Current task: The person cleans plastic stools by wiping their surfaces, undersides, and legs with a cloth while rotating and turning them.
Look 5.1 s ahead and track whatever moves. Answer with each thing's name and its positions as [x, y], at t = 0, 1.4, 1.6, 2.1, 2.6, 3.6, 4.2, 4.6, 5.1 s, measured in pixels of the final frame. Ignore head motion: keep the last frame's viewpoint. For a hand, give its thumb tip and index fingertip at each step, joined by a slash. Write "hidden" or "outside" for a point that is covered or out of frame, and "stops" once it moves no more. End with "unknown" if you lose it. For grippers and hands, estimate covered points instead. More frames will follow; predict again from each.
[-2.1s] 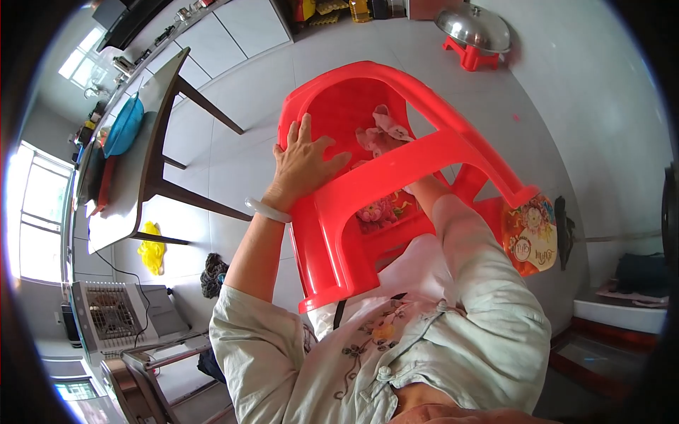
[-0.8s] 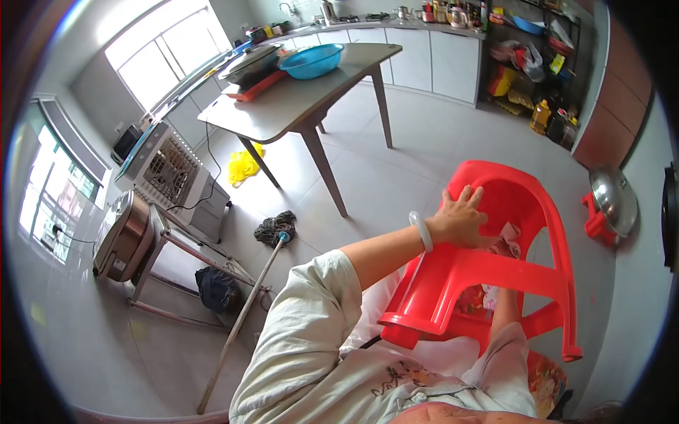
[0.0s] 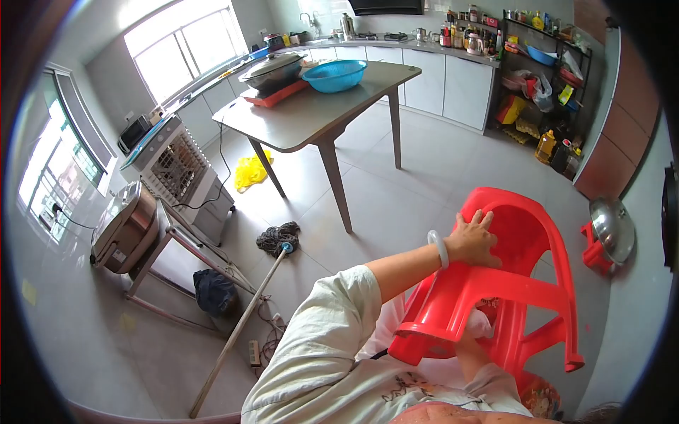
white and pink cloth: [480, 323] [503, 287] [489, 328] [501, 340] [513, 274] [440, 329] [480, 381] [488, 382] [486, 380]
left hand: [496, 267]/[490, 245] [501, 261]/[494, 243] [499, 261]/[492, 243] [502, 261]/[495, 242] [498, 260]/[492, 240] [499, 259]/[494, 240] [498, 254]/[498, 235] [473, 255]/[481, 237] [433, 285]/[444, 280]
right hand: [426, 320]/[430, 309] [500, 270]/[508, 257] [499, 303]/[502, 290] [488, 361]/[497, 347] [505, 274]/[510, 268] [433, 346]/[435, 340] [485, 391]/[493, 383] [503, 386]/[517, 379] [501, 382]/[510, 377]

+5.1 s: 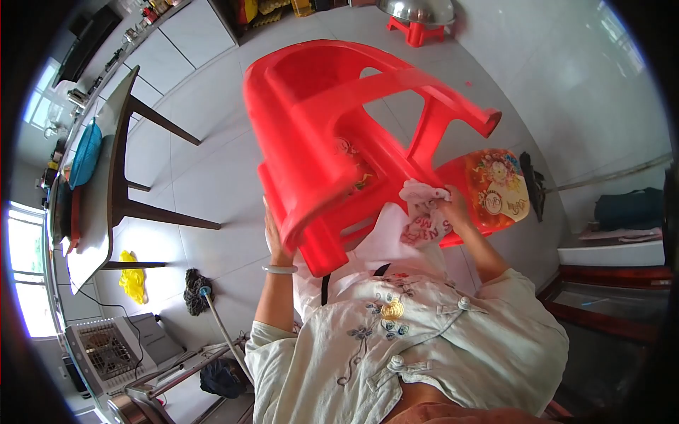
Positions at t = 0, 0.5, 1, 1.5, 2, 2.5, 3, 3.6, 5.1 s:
large red plastic stool: [345, 143] [340, 124] [340, 128] [338, 119] [323, 112] [325, 111] [327, 115] [325, 111] [336, 116]
white and pink cloth: [423, 210] [371, 240] [347, 256] [355, 200] [327, 110] [327, 111] [387, 170] [354, 153] [296, 175]
left hand: [275, 210]/[283, 193] [335, 117]/[303, 77] [326, 109]/[317, 75] [309, 104]/[304, 94] [315, 108]/[308, 104] [319, 110]/[309, 115] [320, 111]/[308, 116] [322, 113]/[310, 115] [317, 111]/[309, 118]
right hand: [436, 199]/[441, 187] [377, 228]/[373, 228] [345, 258]/[335, 253] [349, 189]/[336, 174] [322, 121]/[322, 109] [316, 120]/[316, 109] [389, 195]/[389, 180] [332, 114]/[329, 107] [290, 135]/[287, 125]

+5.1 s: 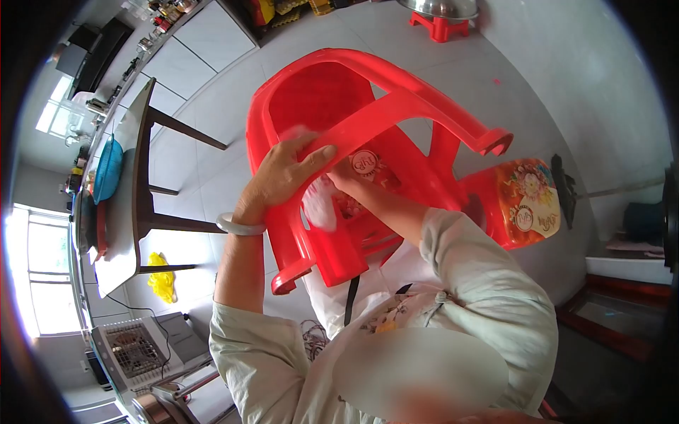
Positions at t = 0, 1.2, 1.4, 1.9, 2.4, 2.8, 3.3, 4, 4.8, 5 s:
large red plastic stool: [355, 148] [363, 143] [359, 138] [358, 145] [354, 153] [349, 144] [356, 150] [355, 167] [356, 161] [359, 163]
white and pink cloth: [319, 199] [329, 198] [311, 140] [364, 137] [410, 180] [347, 118] [345, 206] [428, 207] [433, 202] [424, 206]
left hand: [333, 147]/[327, 149] [333, 149]/[326, 149] [338, 146]/[328, 144] [335, 150]/[325, 152] [338, 147]/[330, 152] [340, 146]/[332, 148] [339, 146]/[331, 149] [328, 142]/[326, 149] [279, 218]/[294, 207] [260, 186]/[283, 179]
right hand: [312, 157]/[308, 145] [312, 210]/[306, 193] [297, 167]/[295, 149] [362, 147]/[356, 138] [418, 211]/[415, 193] [339, 129]/[343, 113] [339, 243]/[331, 237] [444, 224]/[433, 207] [448, 203]/[439, 175] [435, 209]/[431, 185]

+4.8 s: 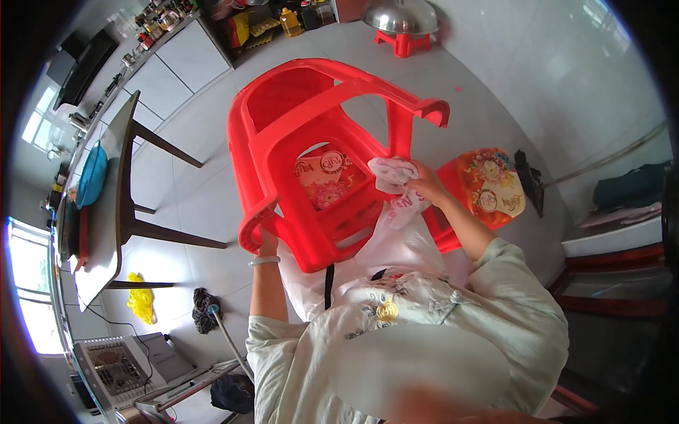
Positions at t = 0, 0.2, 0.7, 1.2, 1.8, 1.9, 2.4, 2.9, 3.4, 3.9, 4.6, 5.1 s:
large red plastic stool: [324, 151] [326, 149] [337, 148] [345, 151] [344, 157] [342, 156] [348, 156] [344, 155] [342, 156] [341, 158] stops
white and pink cloth: [396, 185] [388, 190] [335, 246] [343, 254] [339, 122] [338, 123] [394, 174] [397, 176] [322, 135] [341, 210] [334, 210] [337, 220]
left hand: [256, 204]/[269, 196] [242, 166]/[261, 163] [336, 124]/[323, 89] [309, 143]/[305, 132] [309, 146]/[299, 135] [309, 146]/[300, 136] [313, 142]/[300, 133] [313, 146]/[299, 136] [300, 156]/[292, 146] unknown
right hand: [409, 184]/[399, 161] [398, 192]/[392, 171] [345, 248]/[335, 229] [358, 256]/[341, 235] [334, 144]/[335, 129] [335, 148]/[335, 136] [391, 196]/[387, 181] [373, 173]/[369, 162] [307, 155]/[307, 148] [324, 240]/[317, 229] [300, 206]/[296, 200] [330, 250]/[326, 241]

